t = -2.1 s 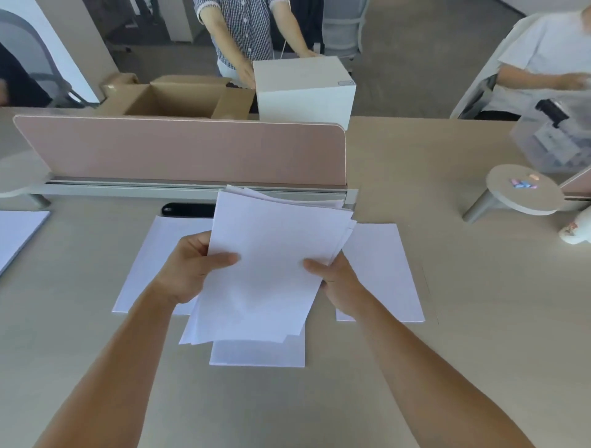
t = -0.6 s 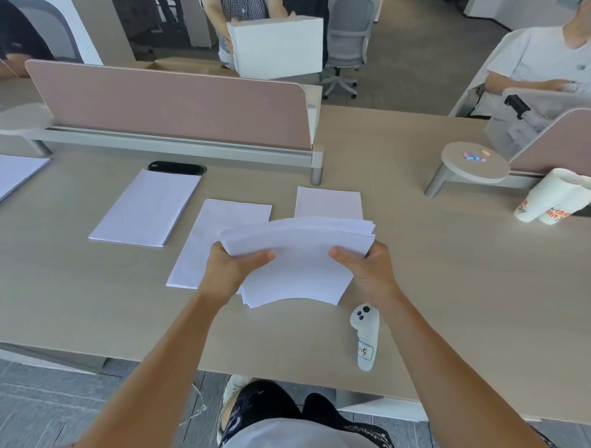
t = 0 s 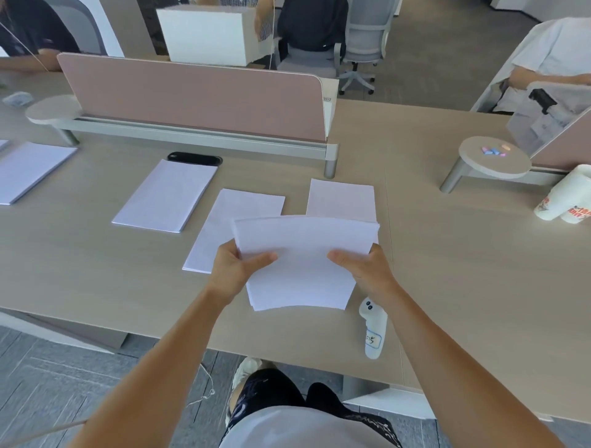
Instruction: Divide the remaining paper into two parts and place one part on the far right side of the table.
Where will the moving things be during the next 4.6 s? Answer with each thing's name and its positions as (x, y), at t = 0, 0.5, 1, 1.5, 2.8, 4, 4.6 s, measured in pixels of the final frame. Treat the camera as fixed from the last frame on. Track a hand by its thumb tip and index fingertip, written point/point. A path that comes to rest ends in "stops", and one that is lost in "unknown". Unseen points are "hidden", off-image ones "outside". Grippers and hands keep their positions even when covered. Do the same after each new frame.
stack of white paper: (303, 262) (301, 273) (303, 278) (290, 278) (405, 174) (525, 218) (527, 225)
left hand: (278, 255)/(272, 242) (277, 266)/(269, 252) (280, 260)/(271, 248) (276, 254)/(274, 249) (377, 165)/(369, 161) (477, 230)/(479, 214) (485, 236)/(474, 222)
right hand: (326, 252)/(330, 246) (325, 265)/(328, 259) (335, 242)/(343, 220) (303, 243)/(323, 192) (440, 177)/(435, 189) (529, 238)/(538, 224) (530, 244)/(537, 231)

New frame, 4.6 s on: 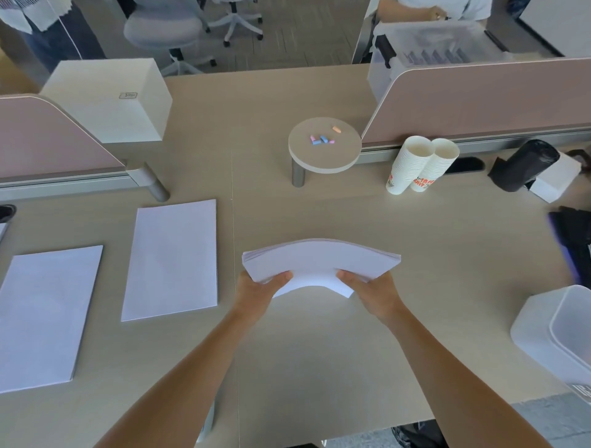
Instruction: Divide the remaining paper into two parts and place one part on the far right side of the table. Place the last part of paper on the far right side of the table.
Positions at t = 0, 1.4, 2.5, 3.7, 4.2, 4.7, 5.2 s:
stack of white paper: (318, 264) (286, 249) (288, 243) (289, 249) stops
stack of white paper: (42, 316) (42, 316) (42, 316) (44, 317) (49, 316) (37, 255) (212, 230)
left hand: (292, 273)/(281, 257) (253, 219)/(248, 240) (256, 228)/(252, 246) outside outside outside (156, 250)/(157, 260)
right hand: (336, 272)/(341, 255) (302, 219)/(302, 222) (316, 221)/(323, 227) (57, 297)/(58, 301) (60, 292)/(66, 296) (54, 247)/(60, 250) (245, 228)/(246, 220)

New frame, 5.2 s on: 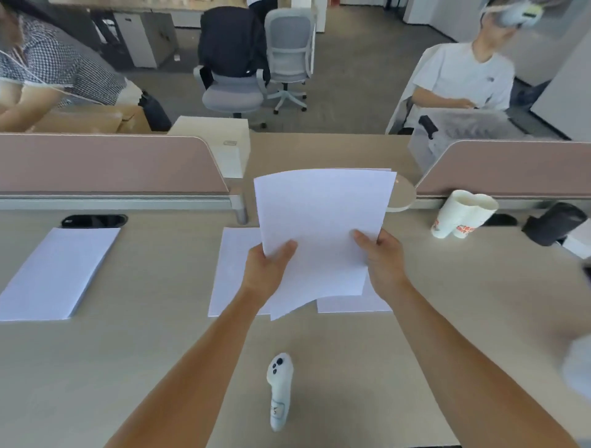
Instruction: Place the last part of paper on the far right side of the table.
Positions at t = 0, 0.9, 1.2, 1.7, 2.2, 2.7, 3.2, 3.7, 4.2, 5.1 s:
stack of white paper: (320, 236) (504, 280) (500, 287) (496, 286) (519, 259) (521, 256) (507, 254) (504, 258) (534, 259) (525, 278)
left hand: (294, 240)/(295, 247) (475, 290)/(470, 282) (486, 292)/(476, 286) (482, 293)/(486, 284) (502, 262)/(498, 264) (503, 264)/(499, 259) (487, 262)/(484, 250) (485, 264)/(482, 254) (519, 249)/(512, 253) (504, 247)/(483, 267)
right hand: (351, 234)/(350, 230) (560, 287)/(542, 278) (524, 295)/(528, 286) (513, 293)/(520, 281) (542, 262)/(549, 259) (542, 261)/(549, 255) (528, 261)/(538, 251) (523, 266)/(527, 257) (563, 243)/(556, 244) (544, 261)/(556, 272)

